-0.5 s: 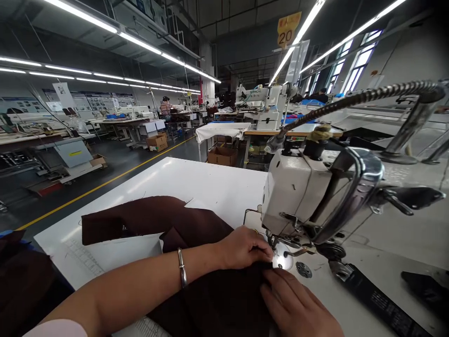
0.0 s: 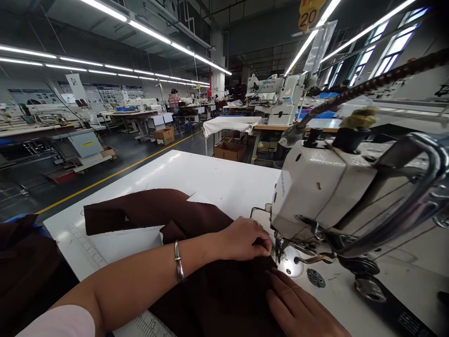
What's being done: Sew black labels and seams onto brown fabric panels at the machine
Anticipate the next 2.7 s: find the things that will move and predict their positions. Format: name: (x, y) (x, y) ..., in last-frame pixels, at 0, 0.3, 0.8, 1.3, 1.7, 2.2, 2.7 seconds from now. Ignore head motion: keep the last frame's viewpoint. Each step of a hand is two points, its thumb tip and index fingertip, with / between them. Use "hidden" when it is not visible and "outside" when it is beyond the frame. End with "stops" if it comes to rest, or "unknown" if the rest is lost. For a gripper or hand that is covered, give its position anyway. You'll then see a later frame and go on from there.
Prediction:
brown fabric panel with white facing: (203, 229) (209, 229) (206, 232) (204, 234) (198, 251) stops
left hand: (269, 255)/(269, 254) (270, 247)/(272, 248) (274, 244)/(275, 243) (276, 244)/(274, 242) (280, 330)/(289, 308) outside (264, 320)/(277, 328)

